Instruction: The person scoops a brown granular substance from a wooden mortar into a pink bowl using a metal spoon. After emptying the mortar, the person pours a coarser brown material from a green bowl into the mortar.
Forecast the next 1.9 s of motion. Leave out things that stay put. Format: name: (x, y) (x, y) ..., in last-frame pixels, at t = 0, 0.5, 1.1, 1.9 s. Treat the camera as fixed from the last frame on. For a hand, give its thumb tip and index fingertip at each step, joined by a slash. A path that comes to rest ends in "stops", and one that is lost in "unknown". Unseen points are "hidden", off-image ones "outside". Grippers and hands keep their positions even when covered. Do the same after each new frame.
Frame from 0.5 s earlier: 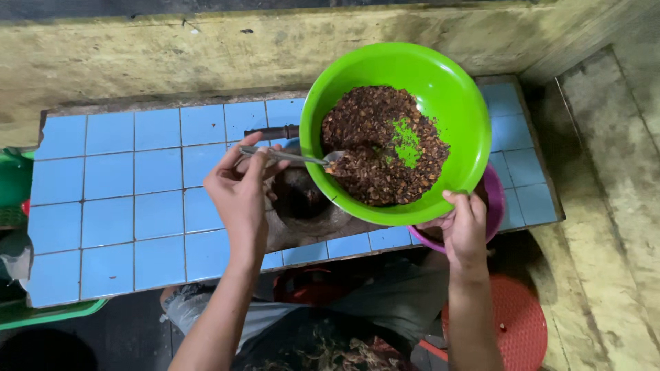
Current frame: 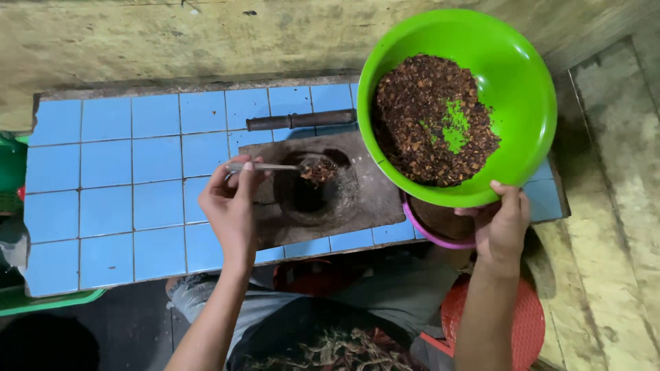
green plastic bowl of coarse brown material: (457, 108) (440, 114) (410, 124) (394, 128)
metal spoon: (284, 167) (283, 171) (313, 140) (347, 153)
left hand: (250, 166)/(252, 160) (263, 175)/(268, 172) (281, 135)/(280, 125) (333, 145)/(343, 130)
right hand: (494, 181)/(492, 182) (482, 185)/(484, 185) (458, 187)/(452, 183) (446, 190)/(441, 183)

